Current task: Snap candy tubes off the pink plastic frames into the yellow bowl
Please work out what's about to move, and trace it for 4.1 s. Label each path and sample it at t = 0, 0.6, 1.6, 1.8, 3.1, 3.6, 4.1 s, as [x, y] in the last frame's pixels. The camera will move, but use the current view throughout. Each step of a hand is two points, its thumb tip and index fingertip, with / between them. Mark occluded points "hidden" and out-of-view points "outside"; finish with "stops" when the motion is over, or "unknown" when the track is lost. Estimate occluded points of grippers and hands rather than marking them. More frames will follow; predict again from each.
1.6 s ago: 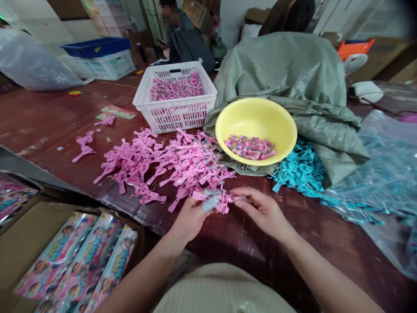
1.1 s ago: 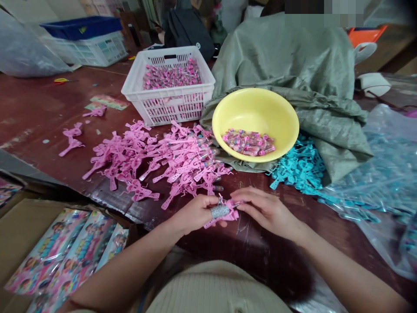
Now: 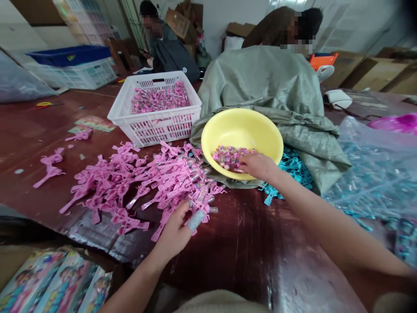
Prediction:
pink plastic frame: [130, 223] [130, 223] [130, 223] [132, 222] [213, 227] [205, 212] [201, 218]
clear candy tube with pink cap: hidden hidden hidden [237, 162] [222, 223] [213, 202] [206, 204]
clear candy tube with pink cap: hidden hidden hidden hidden hidden [232, 164] [217, 218]
left hand: [200, 211]/[202, 210] [209, 214]/[210, 209] [123, 212]/[113, 216] [132, 221]/[124, 216] [204, 231]/[218, 222] [200, 219]/[204, 224] [209, 224]/[210, 214]

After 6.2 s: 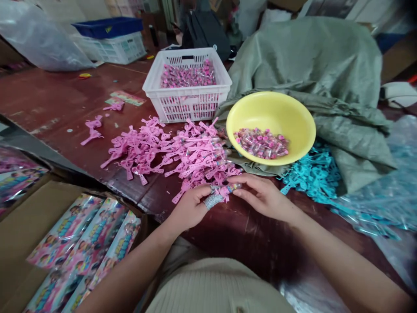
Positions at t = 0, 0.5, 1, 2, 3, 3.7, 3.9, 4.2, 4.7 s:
pink plastic frame: [221, 191] [231, 193] [219, 181] [224, 185] hidden hidden hidden hidden hidden
pink plastic frame: hidden hidden hidden hidden hidden hidden [220, 181] [224, 182] [214, 173]
clear candy tube with pink cap: [233, 186] [240, 192] [227, 176] [235, 180] hidden hidden hidden hidden hidden
clear candy tube with pink cap: hidden hidden hidden hidden [262, 139] [230, 175] [232, 180] [233, 180] [220, 160]
left hand: [223, 197]/[221, 204] [218, 199]/[231, 192] [228, 186]/[226, 185] [220, 188]/[216, 191] [156, 160]/[158, 152] unknown
right hand: [236, 196]/[228, 183] [250, 175]/[241, 193] [259, 151]/[259, 152] [239, 190]/[239, 189] [261, 147]/[256, 137] [234, 182]/[225, 171] [236, 186]/[228, 178] [241, 164]/[238, 173] [256, 148]/[252, 149]

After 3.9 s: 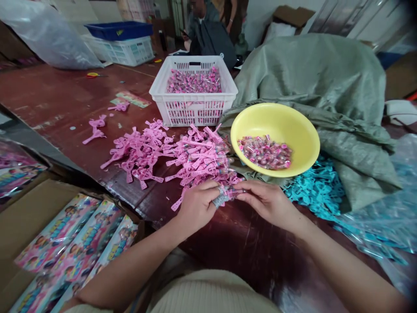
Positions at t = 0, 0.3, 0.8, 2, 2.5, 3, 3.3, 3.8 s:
pink plastic frame: [223, 191] [227, 192] [217, 182] [227, 191] hidden hidden hidden hidden
pink plastic frame: hidden hidden hidden hidden hidden hidden [182, 183] [222, 200]
clear candy tube with pink cap: [236, 191] [236, 191] [223, 169] [238, 188] hidden hidden hidden hidden
clear candy tube with pink cap: hidden hidden hidden hidden hidden [254, 159] [238, 179] [231, 199]
left hand: [218, 196]/[223, 202] [216, 195]/[220, 198] [226, 186]/[222, 185] [221, 190]/[219, 191] [167, 150]/[160, 147] [140, 177]/[138, 166] [184, 185]/[185, 184] [212, 207]/[223, 210]
right hand: [240, 199]/[232, 189] [245, 175]/[241, 183] [259, 157]/[255, 158] [250, 185]/[244, 197] [248, 153]/[252, 148] [249, 163]/[253, 156] [240, 188]/[236, 174] [238, 206]/[228, 195]

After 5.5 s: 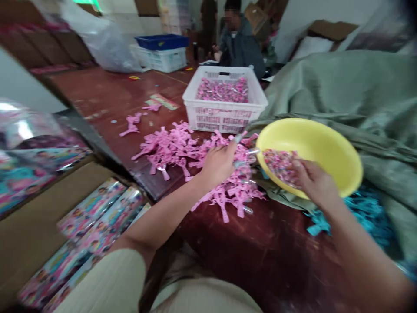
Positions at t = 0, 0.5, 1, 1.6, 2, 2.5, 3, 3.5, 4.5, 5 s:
pink plastic frame: [238, 151] [220, 152] hidden hidden hidden hidden hidden hidden hidden hidden
pink plastic frame: hidden hidden hidden [239, 202] [248, 200] [240, 194] [253, 203] [256, 212] [226, 145] hidden
clear candy tube with pink cap: hidden hidden [277, 177] [257, 199] [260, 201] [250, 191] [261, 194] [274, 213] hidden hidden
left hand: [232, 166]/[236, 150] [210, 154]/[217, 149] [179, 167]/[172, 155] [234, 204]/[240, 210] [232, 208]/[245, 206] [248, 195]/[246, 193] [260, 214]/[257, 212] [254, 215]/[247, 216] [230, 155]/[226, 142] [159, 172]/[157, 163]
right hand: [288, 169]/[283, 168] [265, 159]/[266, 153] [276, 179]/[279, 172] [257, 206]/[249, 193] [260, 208]/[252, 204] [293, 176]/[295, 171] [270, 221]/[263, 207] [270, 226]/[262, 223] unknown

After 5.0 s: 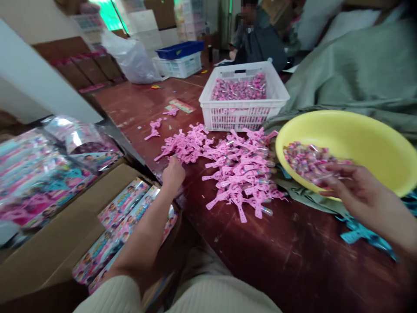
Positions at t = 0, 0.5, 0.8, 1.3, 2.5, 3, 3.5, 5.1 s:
pink plastic frame: hidden [259, 212] [268, 219] [250, 200] [269, 208] [244, 141] hidden hidden
clear candy tube with pink cap: [328, 177] [276, 214] [283, 222] [263, 197] [285, 205] hidden hidden hidden
clear candy tube with pink cap: hidden hidden hidden [313, 172] [288, 213] hidden hidden hidden
left hand: [179, 170]/[177, 161] [258, 217]/[259, 223] [256, 220]/[270, 220] [244, 207]/[250, 210] [270, 215]/[272, 210] [248, 157]/[244, 138] [173, 162]/[165, 157] [250, 198]/[250, 202]
right hand: [330, 184]/[328, 171] [281, 223]/[271, 208] [291, 230]/[277, 216] [307, 180]/[305, 167] [288, 221]/[281, 215] [321, 168]/[325, 164] [318, 160]/[324, 157] [319, 168]/[321, 169]

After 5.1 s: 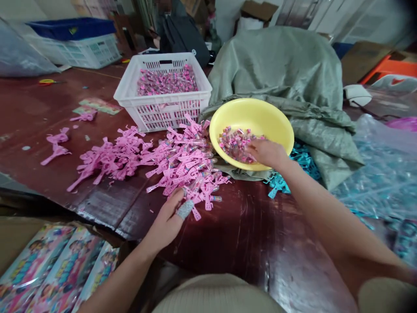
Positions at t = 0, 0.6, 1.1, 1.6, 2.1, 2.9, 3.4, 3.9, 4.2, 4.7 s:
pink plastic frame: [190, 199] [206, 200] [224, 202] [243, 204] [262, 205] [174, 149] hidden hidden hidden hidden
pink plastic frame: hidden hidden hidden hidden hidden hidden hidden [110, 185] [182, 206] [212, 207]
clear candy tube with pink cap: [197, 184] [210, 187] [230, 191] [251, 194] [272, 198] hidden hidden hidden hidden hidden
clear candy tube with pink cap: hidden [223, 199] [245, 205] [267, 212] [290, 219] hidden hidden hidden hidden hidden
clear candy tube with pink cap: hidden hidden hidden hidden hidden hidden hidden [240, 179] [216, 208] [226, 204]
left hand: [191, 202]/[193, 205] [213, 206]/[212, 203] unknown
right hand: [242, 152]/[245, 152] [227, 207]/[218, 195] unknown

